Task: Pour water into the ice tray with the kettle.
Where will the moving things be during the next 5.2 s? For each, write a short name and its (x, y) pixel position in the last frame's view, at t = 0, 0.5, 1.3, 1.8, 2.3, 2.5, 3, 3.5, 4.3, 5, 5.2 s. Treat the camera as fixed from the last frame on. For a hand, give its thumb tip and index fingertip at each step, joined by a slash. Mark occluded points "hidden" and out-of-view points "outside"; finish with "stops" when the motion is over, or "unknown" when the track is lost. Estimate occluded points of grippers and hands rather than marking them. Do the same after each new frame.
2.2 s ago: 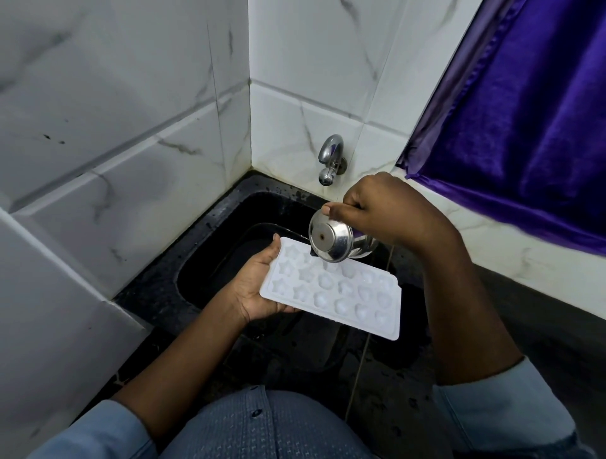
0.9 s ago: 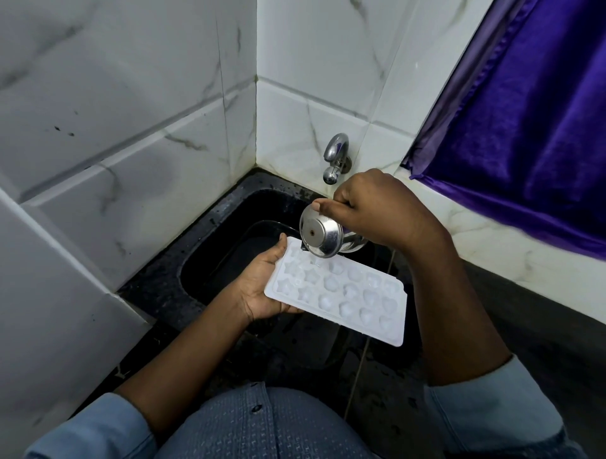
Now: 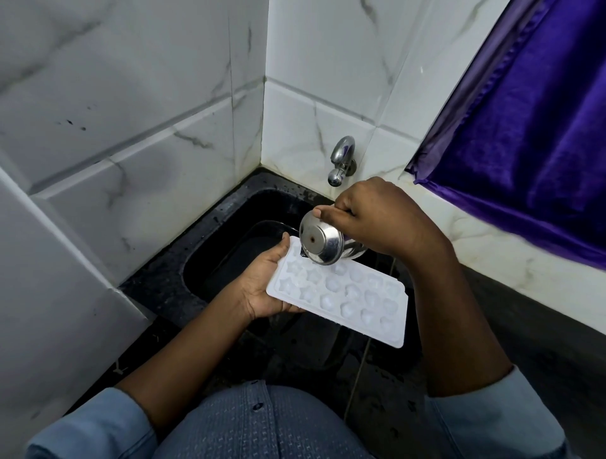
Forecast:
white plastic ice tray: (339, 291) (336, 286) (337, 287) (337, 286) (336, 286) (333, 284) stops
small steel kettle: (329, 238) (324, 253) (325, 247) (323, 248) (320, 249) (326, 248) (343, 249) (345, 249) (360, 255) (362, 259) (363, 259)
left hand: (293, 234)/(326, 259) (288, 234)/(321, 256) (290, 233)/(324, 255) (291, 232)/(324, 255) (289, 233)/(322, 256) (287, 232)/(321, 255) (284, 230)/(318, 253) stops
right hand: (313, 208)/(357, 227) (311, 225)/(359, 243) (313, 220)/(354, 242) (309, 222)/(350, 240) (306, 221)/(347, 240) (312, 220)/(347, 240) (329, 221)/(363, 240) (331, 222)/(367, 241) (348, 228)/(387, 247) (348, 233)/(391, 252) (348, 233)/(389, 250)

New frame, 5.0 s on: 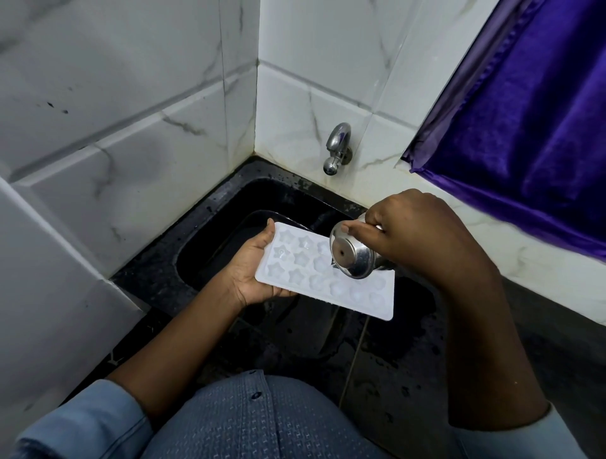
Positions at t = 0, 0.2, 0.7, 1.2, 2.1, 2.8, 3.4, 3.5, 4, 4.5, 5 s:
white plastic ice tray: (327, 271) (326, 271) (325, 269) (319, 263) (319, 264) (316, 264) (315, 262) stops
small steel kettle: (359, 248) (360, 248) (366, 247) (372, 249) (371, 249) (370, 251) (383, 258) (384, 258) (378, 266) (383, 267) (389, 267)
left hand: (276, 220)/(312, 245) (276, 221)/(312, 246) (275, 219)/(310, 244) (265, 215)/(302, 239) (267, 217)/(303, 240) (264, 217)/(300, 241) (261, 217)/(295, 238) stops
right hand: (345, 221)/(388, 240) (345, 221)/(386, 239) (353, 220)/(392, 239) (358, 224)/(399, 241) (353, 223)/(392, 239) (353, 225)/(394, 241) (366, 232)/(406, 247) (367, 233)/(403, 247) (363, 236)/(402, 253) (370, 238)/(406, 254) (375, 239)/(408, 256)

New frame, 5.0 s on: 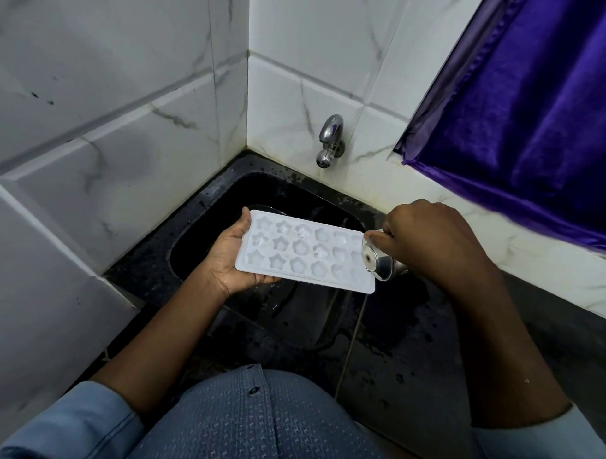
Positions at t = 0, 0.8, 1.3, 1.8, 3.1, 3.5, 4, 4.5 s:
white plastic ice tray: (307, 251) (308, 250) (308, 250) (309, 253) (308, 255) (323, 266) (342, 269) (343, 266)
small steel kettle: (383, 256) (381, 253) (383, 250) (383, 249) (411, 264) (421, 269) (403, 256) (403, 261)
left hand: (252, 208)/(290, 227) (254, 207)/(291, 227) (254, 207)/(292, 227) (256, 209)/(295, 230) (254, 214)/(290, 233) (274, 221)/(307, 242) (295, 222)/(326, 243) (299, 220)/(329, 241)
right hand: (369, 228)/(402, 244) (366, 229)/(398, 239) (372, 223)/(407, 238) (370, 222)/(407, 239) (438, 239)/(456, 277) (456, 263)/(455, 290) (431, 251)/(422, 264) (428, 251)/(428, 269)

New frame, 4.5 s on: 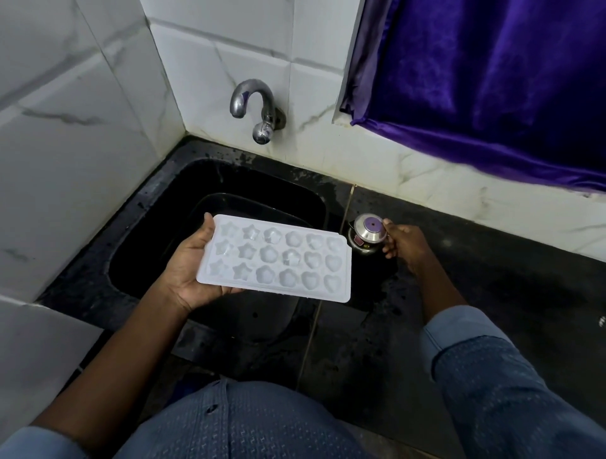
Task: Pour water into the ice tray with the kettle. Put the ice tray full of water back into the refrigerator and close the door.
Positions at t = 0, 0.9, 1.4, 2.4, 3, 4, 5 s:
white plastic ice tray: (276, 257) (295, 266) (295, 277) (149, 354) outside outside hidden
left hand: (214, 214)/(257, 231) (234, 219)/(275, 239) (221, 236)/(264, 251) (2, 372)/(91, 344) outside unknown
right hand: (387, 221)/(387, 240) (377, 249)/(340, 249) (371, 258)/(347, 257) (225, 280)/(206, 294) (45, 415)/(36, 441) outside unknown

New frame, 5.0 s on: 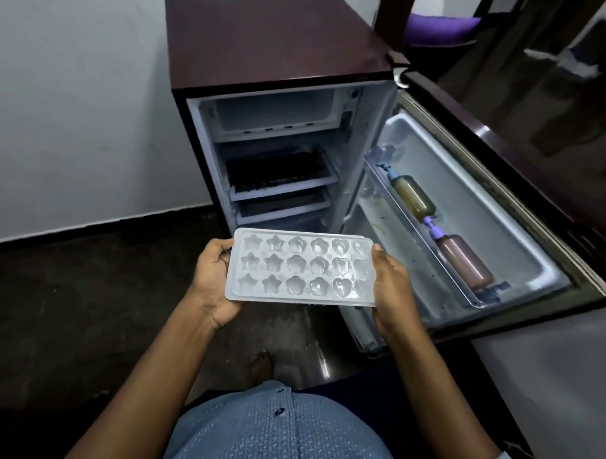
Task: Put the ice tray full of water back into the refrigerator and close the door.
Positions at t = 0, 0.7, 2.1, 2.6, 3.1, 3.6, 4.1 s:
white plastic ice tray: (302, 267) (277, 200) (284, 144) (278, 123) (276, 118) (275, 114) (274, 112)
left hand: (235, 242)/(267, 242) (215, 187)/(234, 189) (239, 143)/(247, 138) (242, 118)/(249, 117) unknown
right hand: (373, 248)/(351, 256) (337, 188)/(330, 190) (330, 134)/(324, 134) (320, 118)/(319, 123) unknown

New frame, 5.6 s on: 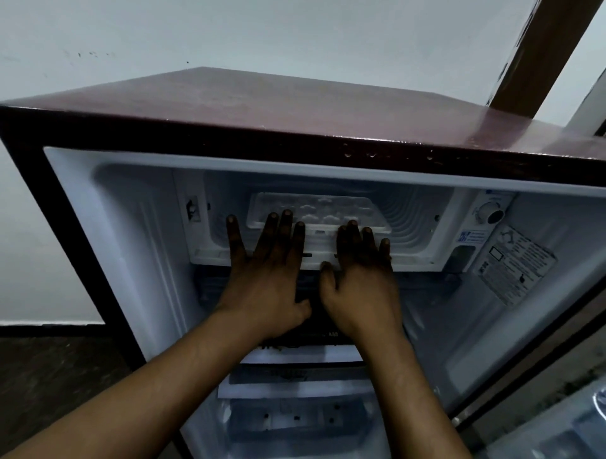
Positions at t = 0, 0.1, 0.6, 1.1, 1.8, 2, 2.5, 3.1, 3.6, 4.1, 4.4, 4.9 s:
maroon refrigerator door: (563, 421) (563, 421) (563, 421) (563, 421) (563, 421) (563, 421) (563, 421) (563, 421) (563, 421) outside outside outside
left hand: (314, 292)/(298, 218) (318, 288)/(299, 217) (316, 287)/(298, 214) (310, 322)/(294, 238) (312, 352)/(283, 264) (333, 369)/(308, 236) unknown
right hand: (327, 264)/(346, 221) (327, 262)/(348, 219) (323, 259)/(348, 219) (322, 279)/(348, 243) (339, 329)/(361, 287) (362, 356)/(390, 291) unknown

